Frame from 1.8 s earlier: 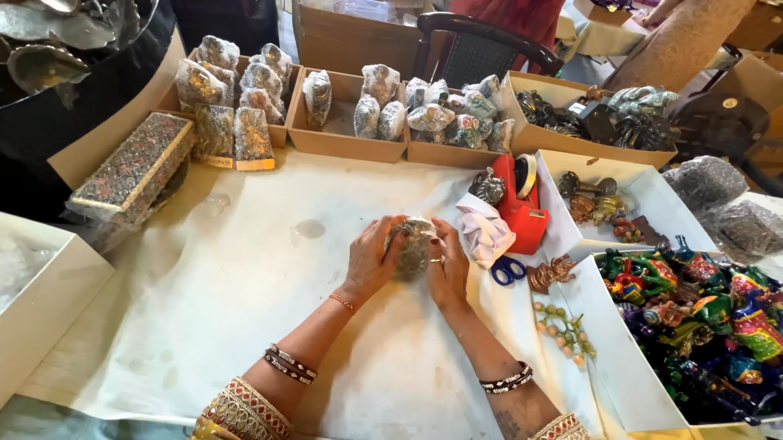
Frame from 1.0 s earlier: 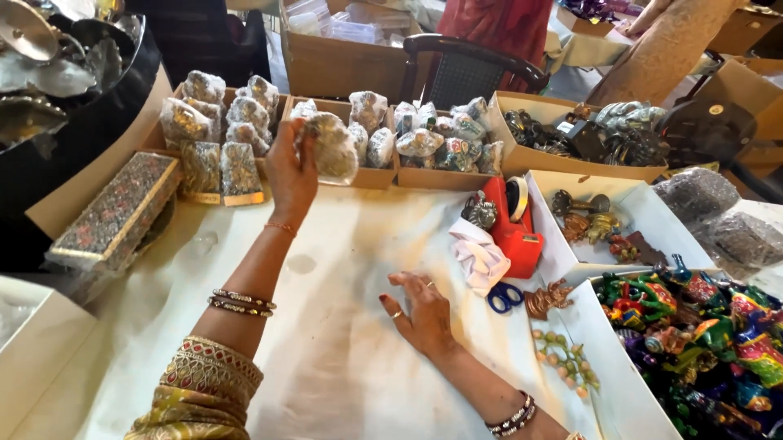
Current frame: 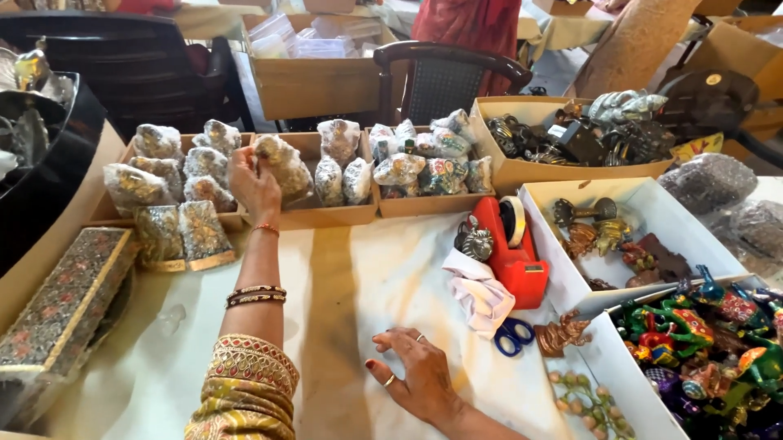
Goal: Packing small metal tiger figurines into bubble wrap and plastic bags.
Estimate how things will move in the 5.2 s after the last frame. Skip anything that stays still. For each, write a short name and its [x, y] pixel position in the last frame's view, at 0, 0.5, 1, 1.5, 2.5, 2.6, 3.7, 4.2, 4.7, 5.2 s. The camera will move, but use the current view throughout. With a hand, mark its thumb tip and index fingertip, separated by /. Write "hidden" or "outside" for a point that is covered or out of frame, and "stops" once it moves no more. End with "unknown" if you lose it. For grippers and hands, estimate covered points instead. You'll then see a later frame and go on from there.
white cloth: [478, 293] [478, 293] [478, 293] [478, 293] [434, 307] [445, 316] [486, 311] [480, 311] [476, 305] [424, 367]
dark striped metal figurine: [473, 241] [473, 241] [473, 241] [473, 241] [473, 241] [473, 241] [476, 236] [416, 252] [384, 301] [393, 297]
left hand: [262, 152]/[256, 152] [276, 172]/[263, 154] [297, 211]/[256, 186] [329, 269]/[294, 243] [417, 369]/[396, 310] [411, 337]/[403, 301] [483, 260]/[486, 231] [415, 252]/[410, 231] [390, 326]/[386, 289] [421, 370]/[420, 317]
right hand: [373, 363]/[378, 341] [373, 362]/[379, 344] [378, 359]/[382, 344] [388, 351]/[390, 338] [446, 307]/[442, 295] [434, 332]/[420, 316] [407, 332]/[401, 304] [420, 335]/[408, 307] [440, 303]/[436, 284] [427, 383]/[430, 370]

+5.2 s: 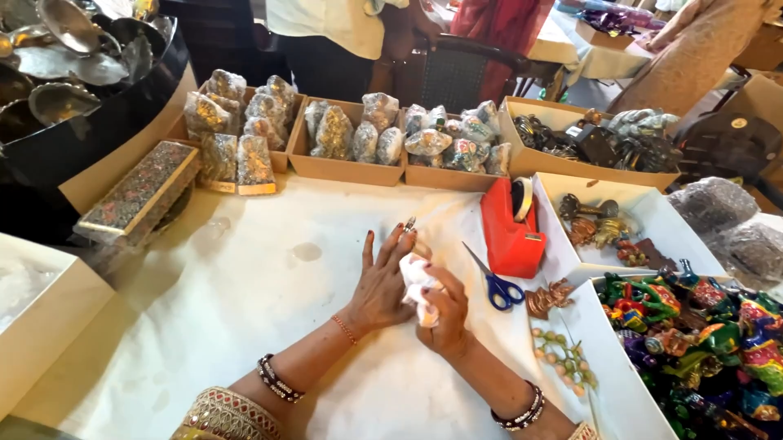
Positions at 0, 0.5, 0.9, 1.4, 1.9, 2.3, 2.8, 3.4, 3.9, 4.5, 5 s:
white cloth: [420, 287] [430, 244] [426, 250] [430, 260] [427, 268] [457, 251] [430, 273] [422, 265] [445, 266] [418, 272] [440, 264]
dark striped metal figurine: [403, 238] [395, 238] [401, 241] [400, 245] [398, 244] [405, 257] [415, 276] [409, 266] [407, 261] [399, 255] [397, 253]
left hand: [416, 301]/[423, 255] [403, 271]/[403, 249] [413, 287]/[422, 253] [403, 262]/[397, 231] [404, 260]/[396, 230] [398, 272]/[391, 231] [416, 300]/[418, 253] [411, 286]/[407, 244] [416, 280]/[403, 251] [411, 267]/[401, 241] [404, 261]/[388, 242]
right hand: [420, 304]/[425, 290] [459, 246]/[462, 226] [416, 274]/[424, 247] [409, 290]/[420, 253] [421, 279]/[422, 263] [451, 249]/[454, 240] [430, 261]/[425, 257] [431, 259]/[428, 254] [440, 255]/[438, 254] [429, 264]/[425, 243] [460, 254]/[460, 239]

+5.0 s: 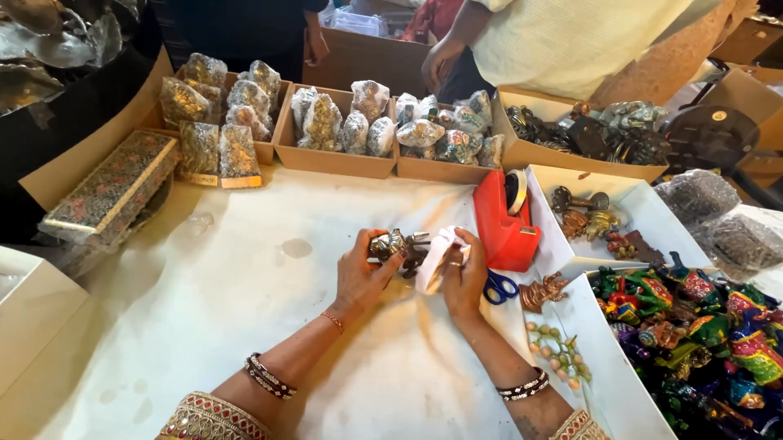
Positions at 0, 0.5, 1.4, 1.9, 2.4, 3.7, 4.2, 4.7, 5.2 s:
white cloth: [438, 258] [417, 259] [424, 263] [426, 262] [430, 263] [432, 259] [439, 254] stops
dark striped metal figurine: [396, 248] [396, 250] [396, 247] [395, 245] [397, 248] [403, 251] [407, 257] [423, 269] [416, 270]
left hand: [402, 255]/[385, 236] [412, 258]/[394, 238] [404, 255]/[383, 236] [402, 256]/[381, 235] [407, 259]/[385, 237] [408, 265]/[390, 238] [413, 275]/[400, 241] [427, 287]/[420, 251] [427, 287]/[417, 251]
right hand: [457, 248]/[457, 233] [433, 277]/[422, 233] [427, 258]/[430, 240] [440, 266]/[433, 242] [447, 267]/[441, 243] [447, 267]/[442, 244] [450, 255]/[443, 234] [455, 252]/[445, 238] [454, 260]/[441, 244]

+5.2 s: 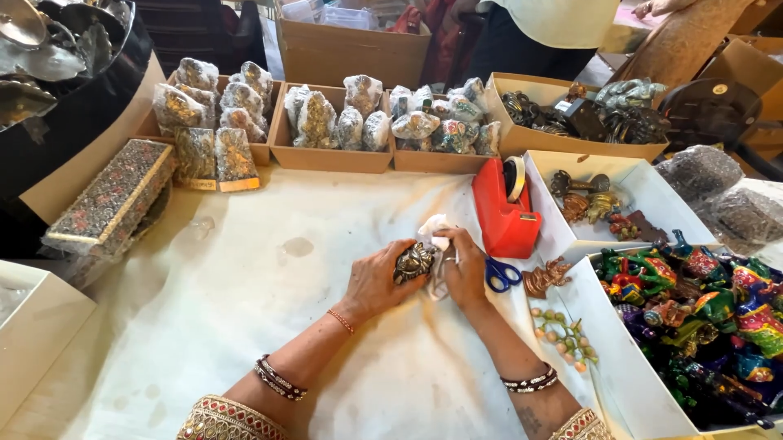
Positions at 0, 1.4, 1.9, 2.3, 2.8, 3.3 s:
left hand: [425, 277]/[414, 242] [418, 274]/[411, 238] [421, 275]/[414, 241] [419, 273]/[410, 240] [422, 275]/[412, 241] [421, 270]/[406, 223]
right hand: [452, 250]/[438, 235] [457, 245]/[451, 229] [447, 235]/[437, 234] [445, 250]/[446, 236] [444, 242]/[440, 228] [447, 241]/[447, 225]

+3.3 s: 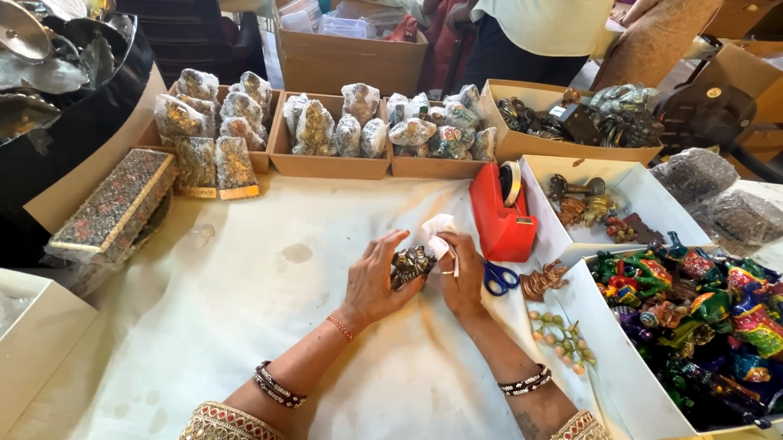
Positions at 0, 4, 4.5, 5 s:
left hand: [419, 278]/[403, 232] outside/[407, 437] [459, 402]/[462, 371] [425, 275]/[414, 240]

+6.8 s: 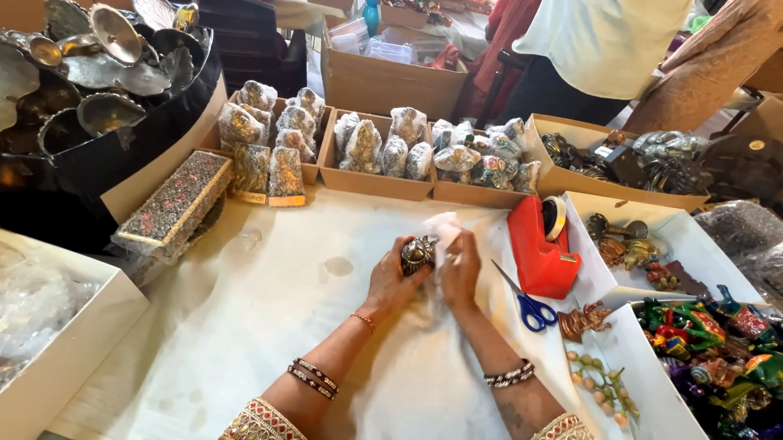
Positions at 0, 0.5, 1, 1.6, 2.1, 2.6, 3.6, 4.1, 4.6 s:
white cloth: [443, 242] [440, 247] [423, 235] [440, 235] [437, 242] [423, 233] [442, 245] [425, 239] [442, 242]
right hand: [452, 239]/[449, 237] [455, 233]/[441, 231] [427, 249]/[425, 239] [456, 243]/[456, 240] [448, 243]/[442, 232] [426, 250]/[427, 235] [455, 237]/[441, 234] [429, 248]/[427, 234] [454, 235]/[441, 232]

